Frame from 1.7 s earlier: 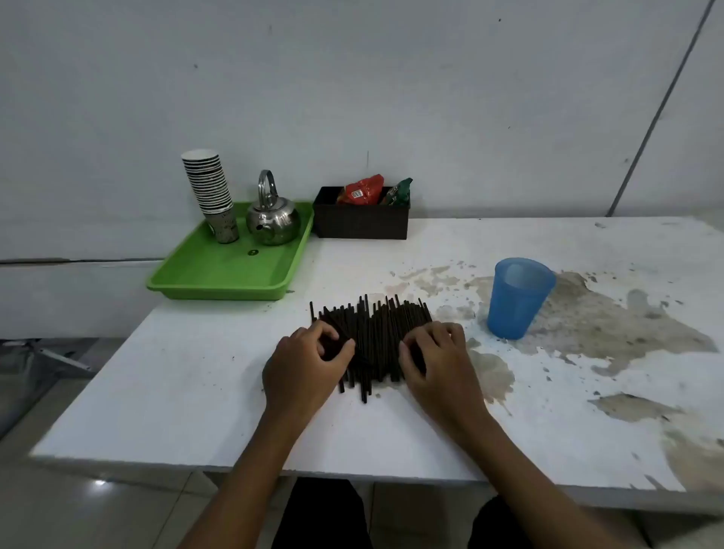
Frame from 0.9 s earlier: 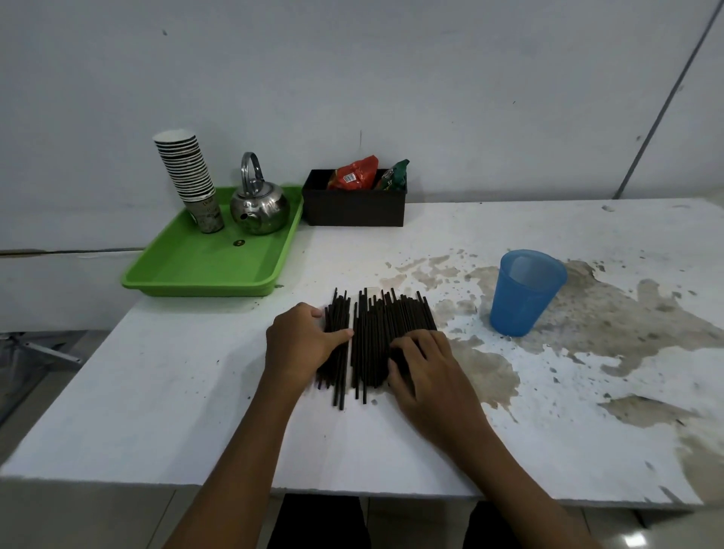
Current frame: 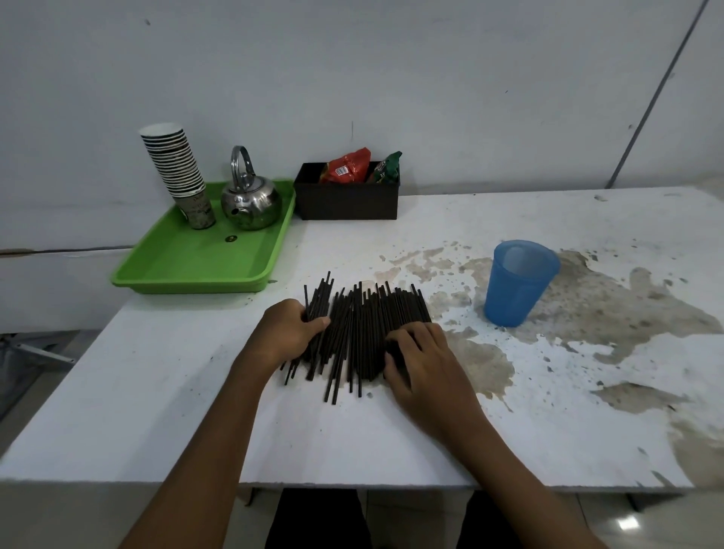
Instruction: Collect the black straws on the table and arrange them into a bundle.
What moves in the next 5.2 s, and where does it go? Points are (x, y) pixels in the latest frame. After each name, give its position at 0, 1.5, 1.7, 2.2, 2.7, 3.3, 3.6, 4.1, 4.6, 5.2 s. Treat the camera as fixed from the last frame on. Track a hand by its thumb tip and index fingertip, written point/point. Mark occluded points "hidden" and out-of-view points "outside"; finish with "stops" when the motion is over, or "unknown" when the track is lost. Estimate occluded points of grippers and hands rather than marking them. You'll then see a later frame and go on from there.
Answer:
bundle of black straws: (310, 325) (267, 269) (258, 291) (255, 290) (248, 293) (257, 298) (263, 299) (262, 302) (271, 295) (363, 261)
left hand: (328, 318)/(307, 337) (282, 270)/(285, 270) (281, 280)/(274, 272) (273, 284)/(278, 283) (267, 287)/(275, 300) (276, 298)/(278, 309) (277, 300)/(280, 317) (287, 299)/(284, 287) (288, 294)/(305, 302) (378, 227)/(408, 228)
right hand: (390, 355)/(392, 345) (292, 242)/(266, 239) (280, 253)/(257, 254) (258, 264)/(244, 255) (269, 272)/(236, 255) (276, 282)/(242, 258) (271, 302)/(249, 260) (265, 309)/(235, 265) (267, 288)/(259, 247) (501, 309)/(555, 303)

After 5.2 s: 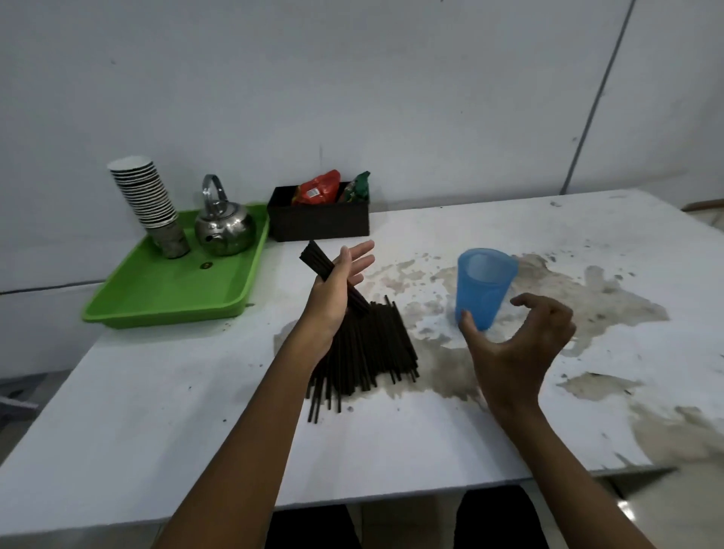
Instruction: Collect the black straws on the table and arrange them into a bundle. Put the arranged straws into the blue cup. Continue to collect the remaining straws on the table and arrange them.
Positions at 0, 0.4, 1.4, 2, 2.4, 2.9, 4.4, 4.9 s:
bundle of black straws: (335, 278) (429, 237) (468, 266) (478, 267) stops
bundle of black straws: hidden hidden hidden hidden hidden hidden (369, 344) (356, 335)
left hand: (346, 245)/(376, 245) (436, 196)/(468, 197) (505, 250)/(488, 229) (499, 244)/(462, 255) (468, 241)/(490, 236) (482, 242)/(492, 228) (394, 335)/(355, 341) (381, 320)/(349, 326)
right hand: (468, 314)/(515, 305) (460, 309)/(506, 290) (465, 307)/(499, 290) (464, 307)/(498, 291) (465, 307)/(499, 291) (465, 306)/(496, 286) (440, 342)/(417, 329) (442, 346)/(422, 331)

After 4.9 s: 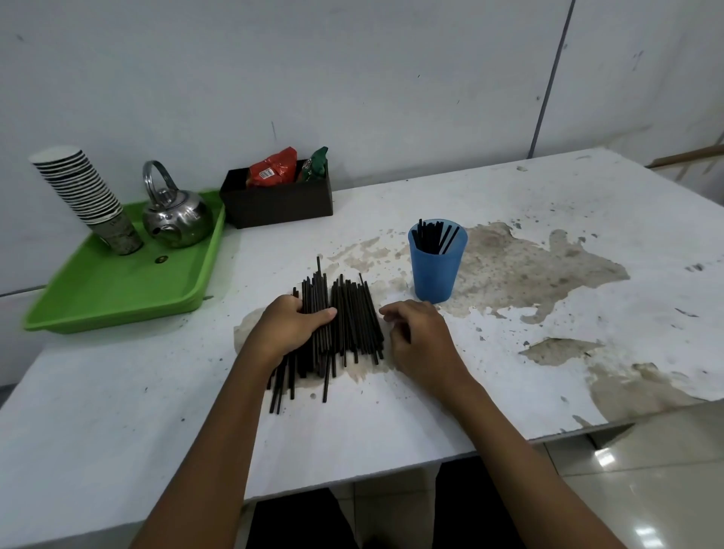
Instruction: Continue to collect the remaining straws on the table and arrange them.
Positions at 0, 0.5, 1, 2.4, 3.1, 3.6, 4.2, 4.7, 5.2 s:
bundle of black straws: (317, 320) (323, 293) (394, 270) (444, 266) (436, 259) (434, 266) (439, 264) (432, 279) (427, 291)
left hand: (339, 303)/(311, 311) (336, 279)/(339, 290) (400, 259)/(416, 251) (460, 262)/(471, 249) (454, 252)/(460, 244) (481, 258)/(467, 246) (469, 259)/(470, 238) (453, 269)/(462, 275) (463, 286)/(448, 274)
right hand: (404, 324)/(383, 310) (421, 329)/(398, 315) (471, 309)/(447, 287) (451, 332)/(442, 328) (438, 344)/(443, 317) (445, 333)/(443, 321) (475, 226)/(478, 187) (437, 246)/(432, 241) (451, 289)/(428, 270)

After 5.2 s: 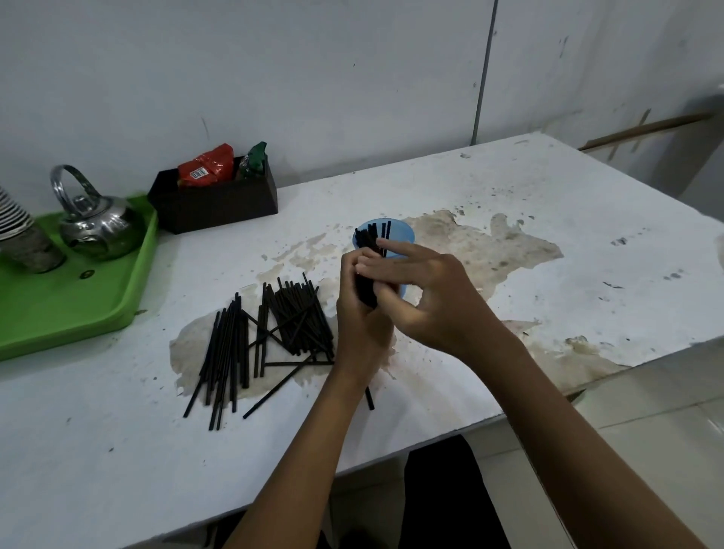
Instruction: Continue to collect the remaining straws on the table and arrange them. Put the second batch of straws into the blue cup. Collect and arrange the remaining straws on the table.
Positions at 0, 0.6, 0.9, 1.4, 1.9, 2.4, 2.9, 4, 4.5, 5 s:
bundle of black straws: (366, 285) (343, 291) (320, 252) (353, 199) (372, 210) (386, 237) stops
bundle of black straws: hidden hidden hidden hidden hidden hidden hidden (295, 313) (273, 309) (244, 288)
left hand: (399, 278)/(384, 266) (359, 266)/(369, 259) (319, 210)/(337, 200) (349, 148)/(368, 149) (387, 179)/(410, 187) (387, 184)/(362, 182) (317, 231)/(310, 213) (312, 303)/(273, 307) (289, 284)/(287, 306) (241, 260)/(252, 274)
right hand: (384, 283)/(360, 264) (406, 292)/(423, 245) (371, 295)/(394, 256) (375, 292)/(396, 258) (376, 291)/(397, 257) (376, 292)/(397, 257) (389, 298)/(423, 293) (349, 315)/(333, 309) (346, 317)/(332, 310) (333, 303)/(297, 289)

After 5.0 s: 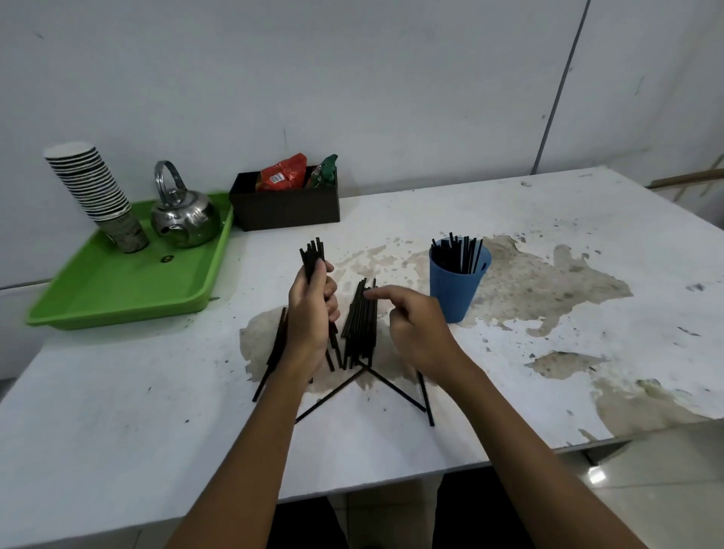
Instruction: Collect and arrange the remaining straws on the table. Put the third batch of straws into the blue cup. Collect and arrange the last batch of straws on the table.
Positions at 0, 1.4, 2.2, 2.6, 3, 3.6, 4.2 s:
bundle of black straws: (320, 289) (330, 265) (430, 222) (441, 237) (450, 256) stops
bundle of black straws: (275, 351) (275, 351) (275, 351) (275, 351) (275, 351) (275, 351) (291, 350)
left hand: (322, 262)/(332, 276) (341, 237)/(361, 230) (436, 180)/(466, 179) (467, 229)/(480, 209) (470, 215)/(443, 207) (405, 236)/(397, 216) (322, 324)/(265, 323)
right hand: (401, 313)/(369, 295) (438, 311)/(500, 289) (434, 307)/(470, 285) (435, 307)/(471, 284) (436, 306)/(469, 286) (441, 317)/(472, 301) (348, 337)/(347, 321)

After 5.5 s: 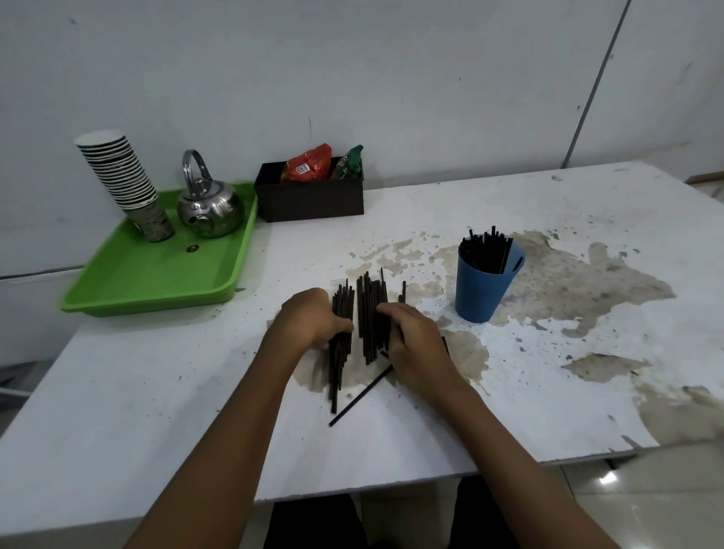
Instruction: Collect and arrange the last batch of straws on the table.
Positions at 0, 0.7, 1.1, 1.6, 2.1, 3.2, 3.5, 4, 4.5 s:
bundle of black straws: (339, 340) (314, 313) (302, 281) (308, 278) (250, 288) (273, 288) (284, 289) (300, 280) (406, 226)
single black straw: hidden (316, 358) (316, 358) (312, 362) (309, 366) (342, 275) (354, 275) (398, 254) (533, 226)
left hand: (351, 324)/(330, 331) (322, 292)/(331, 299) (303, 259)/(316, 259) (317, 260)/(331, 270) (261, 258)/(266, 262) (290, 262)/(280, 304) (302, 268)/(298, 279) (318, 259)/(333, 284) (390, 182)/(420, 179)
right hand: (400, 326)/(380, 303) (384, 324)/(369, 301) (395, 312)/(367, 286) (369, 251)/(337, 226) (313, 350)/(308, 341) (342, 282)/(338, 278) (349, 282)/(348, 278) (393, 261)/(395, 252) (525, 233)/(531, 230)

